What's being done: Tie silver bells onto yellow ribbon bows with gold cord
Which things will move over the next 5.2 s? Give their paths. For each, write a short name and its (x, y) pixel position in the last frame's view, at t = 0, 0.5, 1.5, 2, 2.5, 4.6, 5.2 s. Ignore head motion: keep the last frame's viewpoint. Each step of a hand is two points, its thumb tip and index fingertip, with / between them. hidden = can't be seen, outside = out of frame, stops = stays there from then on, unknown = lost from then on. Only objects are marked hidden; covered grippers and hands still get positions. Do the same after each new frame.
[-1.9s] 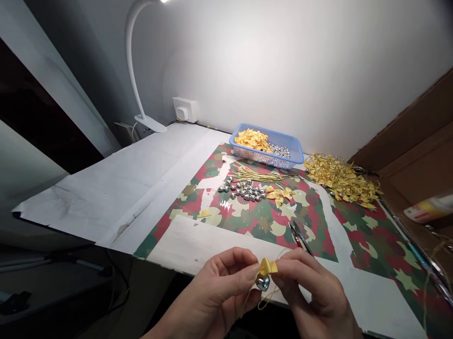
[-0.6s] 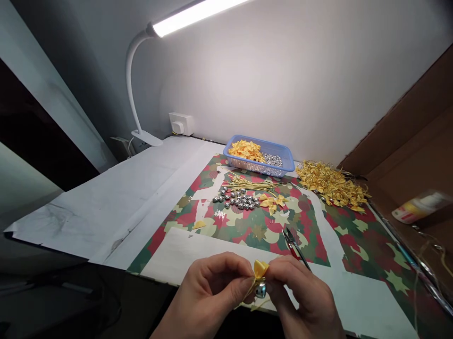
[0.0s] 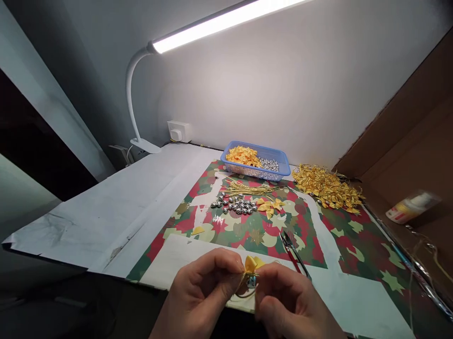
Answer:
yellow ribbon bow with silver bell and gold cord loop: (251, 270) (243, 262) (239, 267) (244, 269) (256, 262) (249, 253) (249, 256)
sewing needle with thin yellow thread: (247, 294) (249, 289) (254, 280) (257, 275) (260, 296) (262, 295) (255, 287)
left hand: (248, 271)/(243, 280) (242, 266)/(236, 276) (238, 261)/(231, 269) (243, 264)/(237, 267) (251, 270)/(248, 275) (248, 250)/(239, 261) (252, 252)/(245, 266)

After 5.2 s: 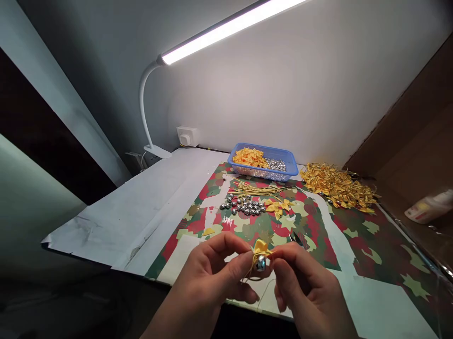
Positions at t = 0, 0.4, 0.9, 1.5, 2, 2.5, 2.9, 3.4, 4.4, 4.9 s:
yellow ribbon bow with silver bell and gold cord loop: (260, 255) (262, 251) (257, 251) (257, 260) (267, 263) (260, 263) (261, 266) (261, 265) (264, 282) (264, 273)
sewing needle with thin yellow thread: (266, 285) (262, 272) (266, 286) (263, 281) (254, 300) (262, 302) (261, 302) (261, 304) (254, 306) (256, 306)
left hand: (262, 251)/(256, 264) (259, 250)/(257, 256) (258, 252)/(254, 257) (250, 261)/(252, 269) (251, 260)/(259, 275) (271, 274)/(266, 279) (274, 277)/(277, 278) (262, 280)/(263, 257) (259, 264)/(260, 251) (250, 277)/(264, 271)
right hand: (273, 257)/(263, 269) (259, 277)/(259, 278) (268, 272)/(263, 275) (288, 261)/(275, 266) (268, 264)/(266, 274) (270, 259)/(272, 287) (271, 259)/(277, 291) (272, 263)/(271, 297) (275, 273)/(273, 293) (280, 265)/(275, 287)

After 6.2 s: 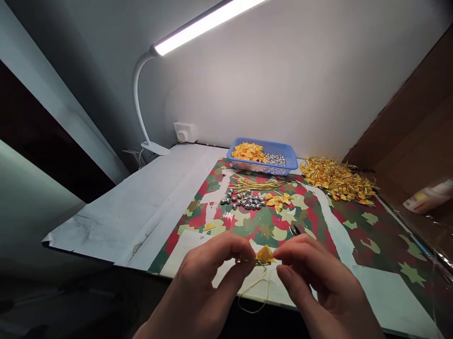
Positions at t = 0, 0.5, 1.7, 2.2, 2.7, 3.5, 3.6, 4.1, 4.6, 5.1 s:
yellow ribbon bow with silver bell and gold cord loop: (263, 257) (259, 256) (257, 258) (256, 250) (256, 248) (257, 243) (258, 244) (259, 243) (263, 246) (265, 249)
sewing needle with thin yellow thread: (253, 292) (254, 291) (258, 290) (255, 288) (253, 291) (254, 281) (255, 281) (255, 283) (251, 301) (251, 301)
left hand: (251, 257)/(252, 266) (245, 262)/(257, 264) (253, 263)/(255, 261) (257, 250)/(250, 245) (257, 246)/(243, 240) (254, 240)/(243, 239) (255, 241)/(245, 240) (258, 236)/(251, 235) (259, 246)/(251, 246) (259, 249)/(251, 248)
right hand: (281, 264)/(272, 265) (269, 264)/(260, 270) (276, 262)/(269, 271) (283, 256)/(270, 243) (272, 275)/(261, 282) (280, 270)/(267, 261) (279, 270)/(267, 261) (277, 264)/(266, 256) (270, 260)/(263, 266) (268, 261)/(267, 267)

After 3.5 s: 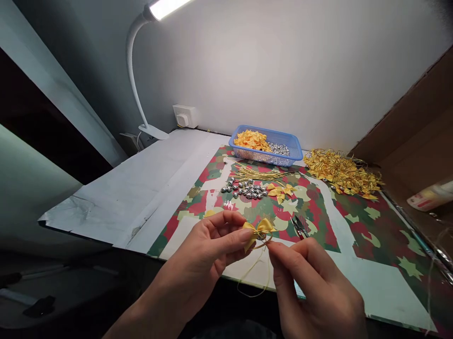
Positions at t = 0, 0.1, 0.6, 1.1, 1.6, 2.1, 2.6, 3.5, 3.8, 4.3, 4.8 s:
yellow ribbon bow with silver bell and gold cord loop: (259, 232) (260, 232) (261, 232) (265, 234) (267, 238) (265, 239) (266, 239) (266, 240) (266, 243) (274, 237) (272, 236)
sewing needle with thin yellow thread: (255, 269) (255, 269) (255, 271) (251, 288) (250, 288) (248, 291) (250, 289) (250, 292) (250, 292) (255, 290) (258, 288)
left hand: (256, 228)/(244, 227) (257, 229)/(247, 228) (262, 224)/(253, 223) (261, 235)/(252, 235) (262, 238)/(253, 236) (260, 243)/(248, 243) (262, 241)/(252, 242) (262, 239)/(253, 241) (262, 245)/(252, 247) (271, 248)/(269, 248) (275, 250)/(270, 255)
right hand: (282, 259)/(268, 250) (280, 259)/(268, 250) (279, 254)/(268, 245) (271, 249)/(264, 254) (269, 250)/(268, 256) (274, 249)/(268, 261) (278, 253)/(267, 251) (276, 250)/(271, 256) (275, 249)/(272, 261) stops

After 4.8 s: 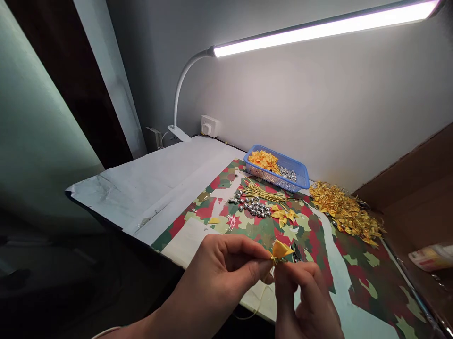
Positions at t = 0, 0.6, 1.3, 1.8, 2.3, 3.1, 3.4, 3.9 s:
yellow ribbon bow with silver bell and gold cord loop: (280, 252) (277, 250) (273, 248) (236, 215) (280, 272) (276, 273) (278, 267) (277, 264)
sewing needle with thin yellow thread: (258, 301) (257, 301) (261, 298) (276, 302) (293, 307) (282, 301) (280, 291) (277, 293)
left hand: (283, 264)/(277, 268) (280, 261)/(278, 262) (270, 256)/(278, 264) (235, 221)/(234, 222) (269, 271)/(271, 276) (268, 270)/(277, 275) (270, 264)/(274, 268) (272, 264)/(276, 279)
right hand: (279, 265)/(274, 278) (278, 260)/(282, 256) (279, 264)/(266, 265) unknown

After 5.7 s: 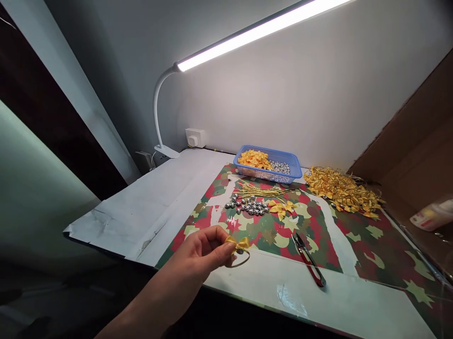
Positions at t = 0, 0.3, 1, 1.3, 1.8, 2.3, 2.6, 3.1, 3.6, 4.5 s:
yellow ribbon bow with silver bell and gold cord loop: (240, 247) (254, 253) (263, 256) (258, 252) (266, 253) (261, 249) (257, 251) (254, 255) (255, 257) (254, 248)
sewing needle with thin yellow thread: hidden (316, 272) (270, 286) (262, 273) hidden hidden hidden hidden hidden (305, 284)
left hand: (239, 240)/(229, 254) (256, 246)/(243, 256) (265, 251)/(258, 264) (259, 245)/(253, 240) (263, 256)/(267, 276) (268, 257)/(270, 276) (262, 257)/(258, 275) (252, 243)/(247, 258) (258, 248)/(253, 265) (251, 262)/(253, 280)

